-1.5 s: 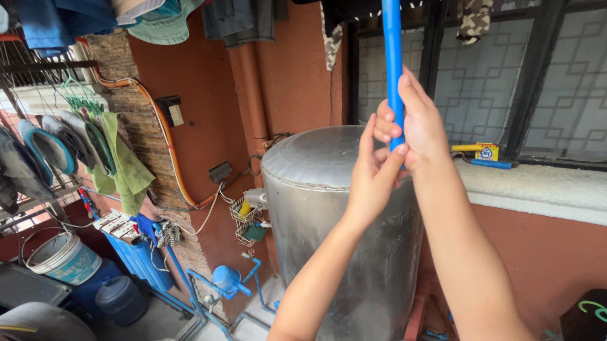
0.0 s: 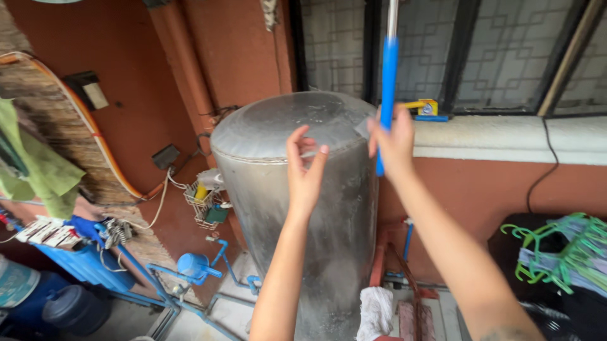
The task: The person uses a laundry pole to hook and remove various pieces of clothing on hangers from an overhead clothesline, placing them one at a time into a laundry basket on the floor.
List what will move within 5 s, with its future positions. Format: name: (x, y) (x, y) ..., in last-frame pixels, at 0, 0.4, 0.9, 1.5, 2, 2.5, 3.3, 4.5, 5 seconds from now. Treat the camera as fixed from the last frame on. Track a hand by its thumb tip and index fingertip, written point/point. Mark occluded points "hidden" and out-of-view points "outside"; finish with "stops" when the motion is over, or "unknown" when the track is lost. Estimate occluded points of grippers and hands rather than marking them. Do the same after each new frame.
metal laundry pole with blue ends: (390, 66) (442, 154) (561, 216) outside outside (525, 306) (361, 84) (329, 30) (354, 22)
black and yellow shirts on hangers: hidden (445, 98) (522, 169) outside outside outside stops
left hand: (326, 150)/(303, 127) (324, 119)/(259, 107) (586, 180)/(562, 167) outside outside outside (357, 163)/(346, 134) (309, 173)/(295, 152) (302, 178)/(288, 159)
right hand: (371, 120)/(381, 109) (431, 219)/(427, 221) (555, 326)/(554, 317) outside outside outside (368, 181)/(374, 155) (336, 53)/(334, 25) (346, 44)/(359, 13)

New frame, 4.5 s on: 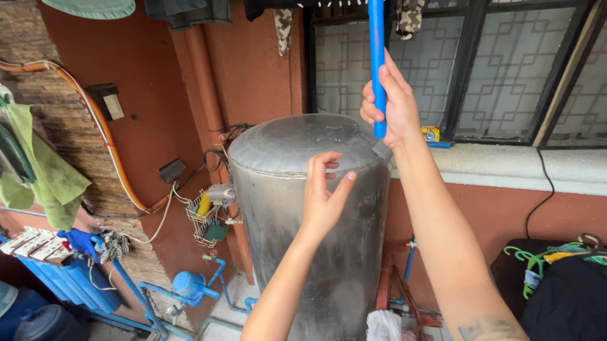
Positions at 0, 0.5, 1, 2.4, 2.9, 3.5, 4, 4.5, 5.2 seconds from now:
metal laundry pole with blue ends: (377, 47) (396, 43) (513, 169) outside outside outside (567, 263) (434, 176) (396, 43)
olive green and striped shirts on hangers: hidden hidden (472, 99) outside outside (584, 298) stops
left hand: (353, 176)/(339, 156) (344, 181)/(331, 162) (406, 164)/(359, 130) outside outside outside (592, 297)/(598, 308) (453, 219)/(453, 209) (349, 187)/(340, 166)
right hand: (385, 68)/(379, 44) (388, 61)/(399, 35) (490, 180)/(497, 176) outside outside outside outside (419, 310)/(420, 305) (389, 64)/(407, 30)

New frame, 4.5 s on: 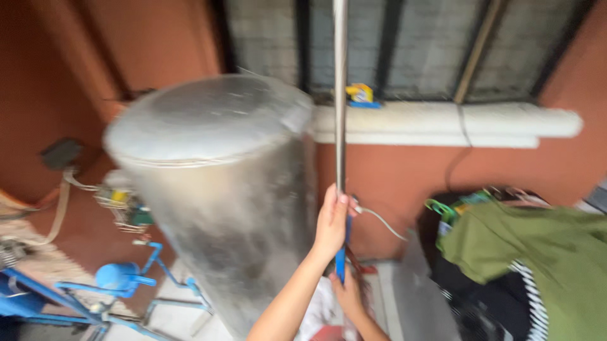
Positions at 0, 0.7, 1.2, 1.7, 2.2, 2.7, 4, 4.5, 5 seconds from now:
metal laundry pole with blue ends: (340, 142) outside outside outside outside outside outside outside (303, 88)
left hand: (344, 195)/(348, 182) (202, 181)/(193, 154) (189, 193)/(175, 171) (196, 203)/(182, 183) (193, 207)/(178, 185) (194, 218)/(180, 199) (199, 217)/(186, 202) (198, 222)/(186, 206) (213, 218)/(192, 197)
right hand: (334, 273)/(336, 267) (233, 14)/outside outside outside outside (217, 8)/outside outside outside (285, 154)/(295, 149)

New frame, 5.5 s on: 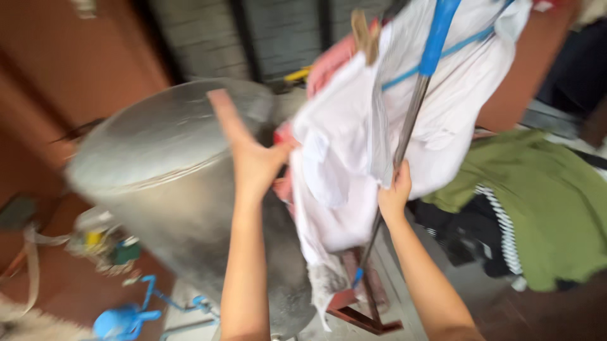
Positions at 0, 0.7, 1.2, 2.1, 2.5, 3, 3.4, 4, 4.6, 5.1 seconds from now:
metal laundry pole with blue ends: (405, 142) (499, 178) (471, 222) (285, 127) (217, 46) outside outside outside (408, 105) (516, 183)
white and coral clothes on hangers: (389, 123) (491, 166) (452, 146) stops
dark printed shirts on green hangers: hidden hidden hidden hidden hidden outside outside outside (340, 33) (487, 133)
left hand: (301, 144)/(233, 99) (454, 174)/(454, 179) (483, 231)/(469, 222) (295, 177)/(285, 161) (207, 161)/(181, 134) (156, 135)/(121, 109) (149, 128)/(114, 105) (160, 137)/(128, 114) (282, 94)/(198, 62) (468, 210)/(468, 195)
right hand: (386, 165)/(390, 162) (498, 185)/(507, 181) (465, 236)/(471, 237) (290, 204)/(297, 189) outside outside outside outside (390, 155)/(396, 146) (510, 218)/(514, 213)

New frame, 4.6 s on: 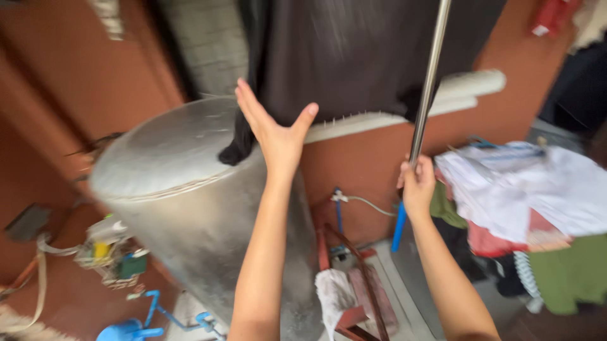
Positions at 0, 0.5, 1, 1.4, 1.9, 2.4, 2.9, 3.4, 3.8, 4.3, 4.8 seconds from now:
metal laundry pole with blue ends: (422, 118) (525, 190) (509, 249) (515, 276) (440, 207) (291, 160) (207, 20) outside (207, 19) (217, 21) (219, 17)
dark printed shirts on green hangers: (360, 57) (494, 144) (509, 207) (509, 215) (489, 216) stops
left hand: (316, 109)/(245, 83) (479, 217)/(479, 203) (491, 250)/(470, 248) (495, 260)/(464, 245) (462, 244)/(456, 245) (317, 194)/(308, 179) (169, 177)/(135, 139) (113, 187)/(79, 159) (134, 178)/(108, 153) (174, 151)/(152, 127) (198, 133)/(176, 110)
right hand: (406, 164)/(411, 155) (520, 223)/(524, 219) (508, 265)/(512, 270) (506, 313)/(507, 326) (444, 254)/(442, 253) (324, 268)/(328, 261) (194, 1)/outside outside outside outside outside

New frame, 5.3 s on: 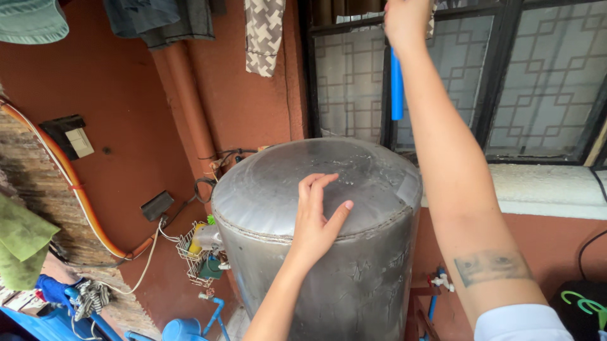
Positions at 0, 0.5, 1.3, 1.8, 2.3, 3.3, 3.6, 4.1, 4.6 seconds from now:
metal laundry pole with blue ends: (396, 76) (483, 141) outside outside outside (532, 294) (435, 207) (407, 61) (411, 36)
left hand: (350, 203)/(335, 174) (358, 219)/(345, 187) (544, 291)/(448, 199) outside outside outside (456, 278)/(436, 236) (373, 183)/(356, 146) (364, 146)/(351, 121)

